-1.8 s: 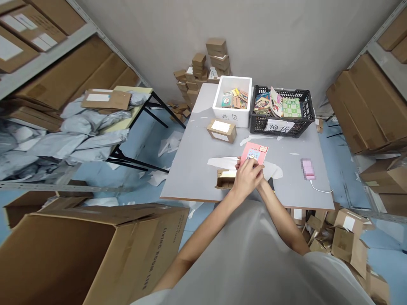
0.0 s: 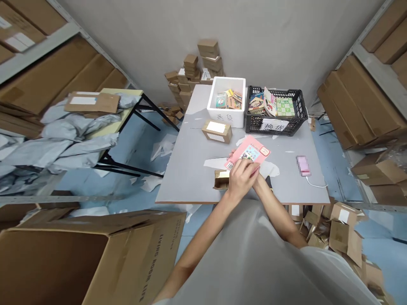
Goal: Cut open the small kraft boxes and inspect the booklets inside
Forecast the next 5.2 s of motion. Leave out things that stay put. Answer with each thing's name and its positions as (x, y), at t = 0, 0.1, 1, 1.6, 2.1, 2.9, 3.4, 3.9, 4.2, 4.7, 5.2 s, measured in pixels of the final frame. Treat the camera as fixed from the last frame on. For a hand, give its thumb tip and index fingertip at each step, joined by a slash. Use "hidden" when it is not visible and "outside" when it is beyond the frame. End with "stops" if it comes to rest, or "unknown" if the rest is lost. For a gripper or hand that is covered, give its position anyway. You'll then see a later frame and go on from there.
small booklet with colorful front and pink back: (247, 157) (246, 155) (227, 161) (228, 159) (230, 157) (228, 160) (228, 159) (234, 159) (231, 96) (227, 96) hidden
white wrapping sheet: (250, 162) (250, 162) (250, 162) (250, 162) (250, 162) (250, 162) (250, 162) (250, 162) (250, 162) (250, 162) (251, 174)
left hand: (257, 166)/(259, 166) (253, 165)/(253, 161) (220, 163)/(233, 162) (207, 160)/(218, 158) (220, 159)/(226, 158) (212, 162)/(219, 156) (215, 161)/(222, 159) (228, 165)/(225, 155) (217, 110)/(204, 100) (216, 161)/(212, 158) (225, 167)/(223, 162)

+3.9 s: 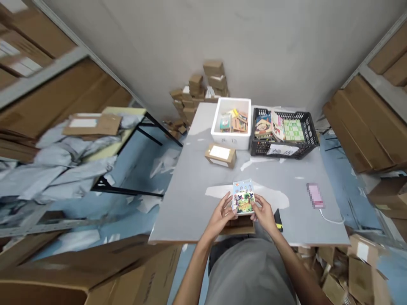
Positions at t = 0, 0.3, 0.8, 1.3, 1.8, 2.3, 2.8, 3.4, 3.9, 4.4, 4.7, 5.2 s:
small booklet with colorful front and pink back: (243, 197) (241, 128) (235, 126) hidden hidden hidden hidden hidden hidden hidden hidden hidden
opened small kraft box: (238, 225) (238, 225) (238, 225) (238, 225) (238, 225) (238, 225) (239, 221) (239, 218) (239, 218) (239, 213) (239, 219) (239, 217)
white wrapping sheet: (262, 225) (262, 225) (262, 225) (266, 227) outside (257, 275) (250, 270) (260, 224) (234, 233) (227, 216) (230, 218) (236, 221)
left hand: (237, 208)/(232, 190) (227, 151)/(212, 137) (223, 201)/(217, 194) (233, 209)/(230, 201) (265, 236)/(255, 197) (240, 217)/(234, 219) (235, 219)/(236, 214) (235, 224)/(238, 220) (231, 237)/(234, 229) (229, 238)/(233, 231) (228, 236)/(231, 228) (227, 231)/(222, 208)
right hand: (250, 200)/(250, 194) (245, 142)/(245, 135) (264, 194)/(266, 187) (267, 205)/(264, 203) (267, 219)/(270, 220) (262, 213)/(264, 208) (251, 227)/(244, 198) (262, 211)/(259, 210) (239, 232)/(235, 228) (236, 210)/(232, 209) (238, 224)/(237, 217) (260, 214)/(260, 215)

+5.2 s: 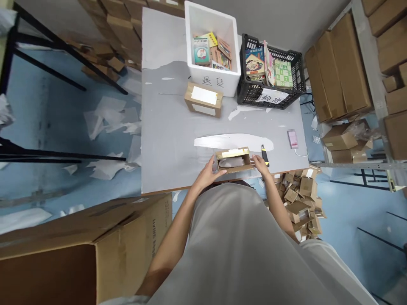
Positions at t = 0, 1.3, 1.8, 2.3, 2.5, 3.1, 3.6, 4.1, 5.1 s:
opened small kraft box: (233, 160) (301, 195) (343, 241) (333, 216) hidden hidden hidden hidden hidden
sealed small kraft box with white labels: (203, 100) (203, 100) (203, 100) (203, 100) (203, 100) (203, 100) (203, 100) (203, 100) (215, 165)
left hand: (226, 171)/(214, 155) (292, 188)/(294, 180) (343, 233)/(348, 227) (320, 202)/(319, 199) (309, 179)/(306, 176) (264, 159)/(259, 157) (235, 155)/(229, 153) (209, 145)/(208, 145) (194, 171)/(193, 163)
right hand: (252, 155)/(250, 157) (311, 207)/(305, 204) (340, 259)/(339, 257) (327, 215)/(322, 214) (317, 184)/(311, 182) (277, 155)/(272, 155) (248, 140)/(244, 140) (214, 122)/(219, 107) (228, 174)/(219, 161)

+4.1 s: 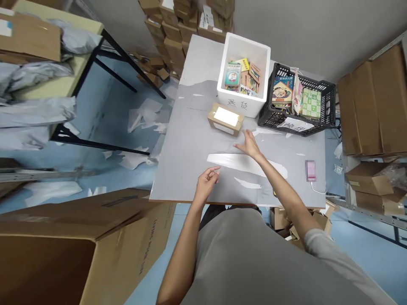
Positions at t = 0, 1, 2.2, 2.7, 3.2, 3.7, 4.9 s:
sealed small kraft box with white labels: (226, 119) (224, 181) (227, 178) (223, 188) (221, 184) (221, 177) (224, 181)
left hand: (221, 171)/(220, 168) (201, 189)/(202, 179) (202, 196)/(204, 183) (201, 190)/(202, 186) (198, 190)/(198, 188) (195, 186)/(198, 193) (200, 197)/(203, 190)
right hand: (232, 144)/(239, 129) (234, 198)/(228, 183) (231, 194)/(235, 185) (234, 191)/(235, 190) (235, 192)/(234, 194) (236, 196)/(234, 194) (236, 199)/(234, 192)

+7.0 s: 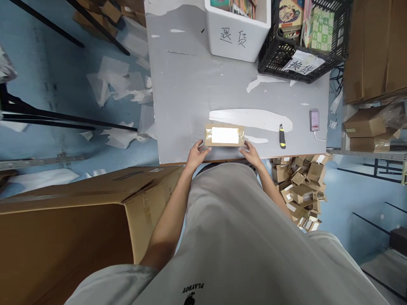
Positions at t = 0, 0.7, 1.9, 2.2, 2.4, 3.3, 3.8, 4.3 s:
sealed small kraft box with white labels: (225, 136) (222, 138) (231, 139) (229, 141) (234, 141) (218, 142) (228, 141) (247, 142)
left hand: (211, 148)/(205, 139) (208, 144)/(204, 138) (222, 146)/(221, 137) (215, 146)/(214, 139) (213, 143)/(212, 137) (201, 146)/(200, 144) (215, 146)/(217, 144) (234, 150)/(232, 149)
right hand: (236, 147)/(242, 139) (233, 144)/(237, 135) (237, 145)/(237, 138) (234, 146)/(236, 140) (249, 144)/(250, 141) (234, 145)/(235, 144) (246, 144)/(246, 143) (246, 145)/(251, 141)

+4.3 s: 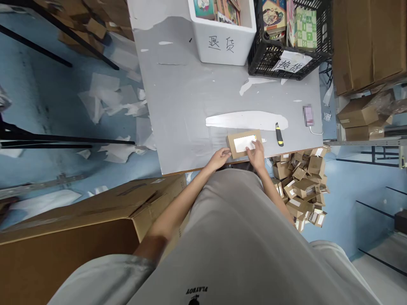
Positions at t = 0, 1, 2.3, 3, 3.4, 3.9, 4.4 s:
sealed small kraft box with white labels: (245, 144) (249, 140) (251, 136) (236, 142) (237, 140) stops
left hand: (233, 153)/(231, 152) (242, 143)/(236, 143) (237, 134)/(235, 136) (224, 142)/(220, 142) unknown
right hand: (245, 146)/(249, 142) (257, 138)/(256, 132) (266, 134)/(262, 128) (250, 138)/(249, 141) unknown

